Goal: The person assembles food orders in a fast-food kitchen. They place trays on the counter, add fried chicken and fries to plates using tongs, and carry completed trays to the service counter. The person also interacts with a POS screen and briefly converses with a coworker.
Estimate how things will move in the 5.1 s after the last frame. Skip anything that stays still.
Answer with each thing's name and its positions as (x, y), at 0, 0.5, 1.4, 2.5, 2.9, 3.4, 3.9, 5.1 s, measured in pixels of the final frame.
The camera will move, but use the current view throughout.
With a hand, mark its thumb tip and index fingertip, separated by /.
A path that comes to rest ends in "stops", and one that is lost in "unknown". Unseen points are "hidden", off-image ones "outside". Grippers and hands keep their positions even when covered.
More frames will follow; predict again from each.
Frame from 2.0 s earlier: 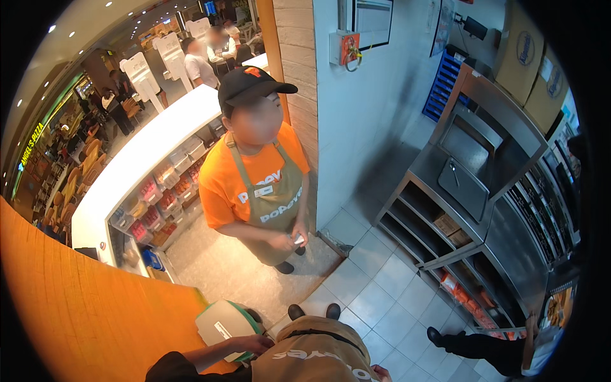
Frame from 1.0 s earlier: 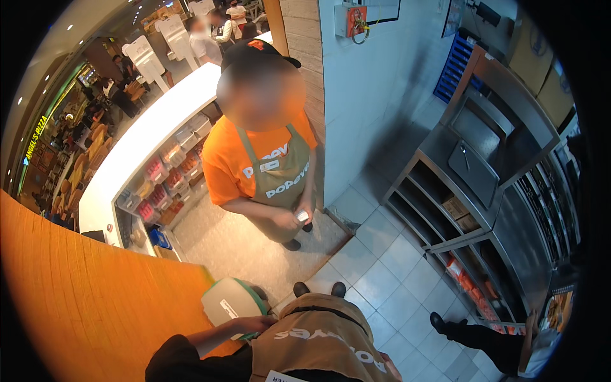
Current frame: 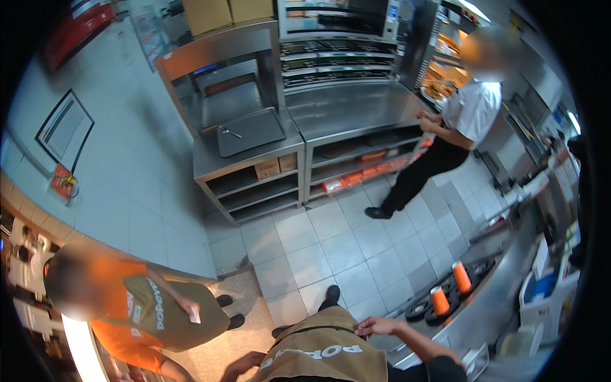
left hand: (269, 359)/(273, 360) (329, 304)/(320, 306) (339, 293)/(334, 294) (346, 253)/(341, 253) (357, 240)/(356, 240) (408, 266)/(407, 265) (427, 272)/(424, 274) (422, 272)/(421, 277)
right hand: (356, 331)/(362, 338) (385, 279)/(386, 283) (349, 282)/(346, 282) (343, 289)/(339, 291) (363, 254)/(358, 255) (414, 259)/(411, 259) (431, 264)/(428, 265) (425, 271)/(422, 269)

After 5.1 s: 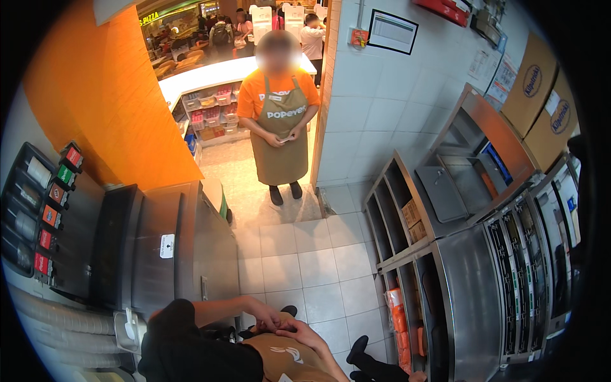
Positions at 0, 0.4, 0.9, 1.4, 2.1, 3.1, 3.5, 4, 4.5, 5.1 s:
left hand: (277, 332)/(272, 332) (277, 330)/(274, 331) (276, 328)/(274, 329) (280, 326)/(277, 329) (281, 326)/(278, 327) (280, 326)/(277, 328) (283, 326)/(279, 327) (283, 325)/(282, 329) (293, 322)/(292, 324) outside
right hand: (277, 332)/(280, 332) (279, 331)/(281, 331) (280, 328)/(282, 329) (284, 328)/(285, 328) (285, 327)/(287, 327) (284, 326)/(285, 326) (286, 326)/(287, 326) (288, 325)/(288, 325) (292, 324)/(292, 327) outside

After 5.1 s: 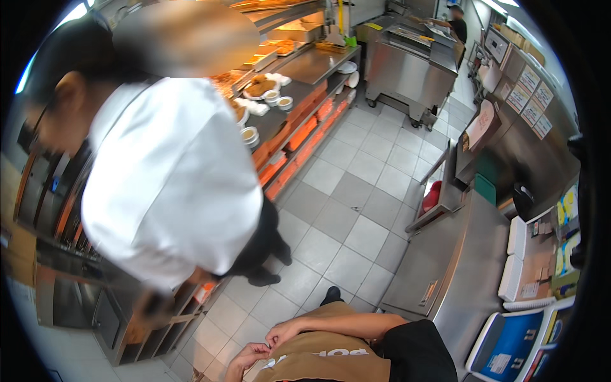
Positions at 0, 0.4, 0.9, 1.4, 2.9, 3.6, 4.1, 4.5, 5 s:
dark serving tray with smaller chicken plate: (282, 98) (282, 98) (282, 98) (282, 98) (289, 103) (286, 103) (284, 106) (284, 108) (289, 110)
white gravy cup: (284, 103) (284, 103) (284, 103) (284, 103) (293, 122) (287, 122) (285, 127) (285, 126) (295, 128)
white gravy cup: (272, 97) (272, 97) (272, 97) (272, 97) (279, 113) (273, 112) (272, 117) (272, 117) (280, 120)
left hand: (269, 355)/(271, 353) (321, 267)/(321, 271) (346, 182)/(348, 188) (382, 153)/(386, 155) (306, 122)/(306, 123) (301, 119)/(301, 121) (299, 122)/(298, 125) (299, 135)/(293, 143) (286, 146)/(283, 148)
right hand: (272, 352)/(276, 347) (324, 257)/(326, 259) (346, 180)/(345, 180) (382, 148)/(380, 150) (325, 99)/(325, 99) (326, 98)/(327, 100) (341, 98)/(334, 98) (303, 101)/(293, 98) (309, 100)/(299, 97)

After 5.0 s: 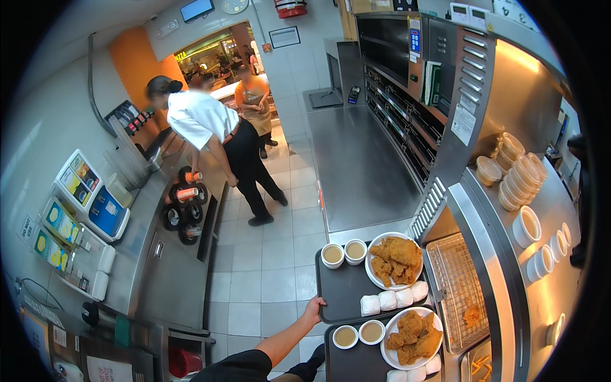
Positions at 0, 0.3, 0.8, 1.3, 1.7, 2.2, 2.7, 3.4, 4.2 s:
dark serving tray with large chicken plate: (365, 284) (365, 281) (357, 258) (354, 249) stops
dark serving tray with smaller chicken plate: (377, 355) (375, 354) (369, 332) (372, 316) stops
white gravy cup stack: (332, 256) (332, 253) (328, 228) (328, 220) (329, 225) (321, 222) (347, 210) (347, 215) (342, 226)
white gravy cup stack: (355, 252) (355, 248) (348, 222) (349, 215) (349, 215) (349, 215) (349, 215) (350, 220) (342, 232)
white gravy cup: (345, 337) (344, 336) (340, 307) (339, 293) (339, 293) (340, 300) (354, 301) (366, 293) (368, 306)
white gravy cup: (371, 332) (371, 332) (366, 301) (364, 287) (364, 287) (364, 287) (364, 287) (361, 292) (358, 302)
left hand: (325, 301)/(328, 297) (323, 301)/(324, 293) (319, 274)/(318, 273) (311, 254)/(302, 239) (328, 238)/(329, 210) (320, 231)/(325, 207) (343, 220)/(353, 196) (343, 228)/(349, 209) (339, 241)/(345, 223)
right hand: outside outside (366, 369)/(391, 365) (372, 364)/(384, 360) (337, 311)/(354, 311) (329, 300)/(351, 308) (344, 300)/(367, 312) (351, 288)/(374, 304) (350, 298)/(381, 316)

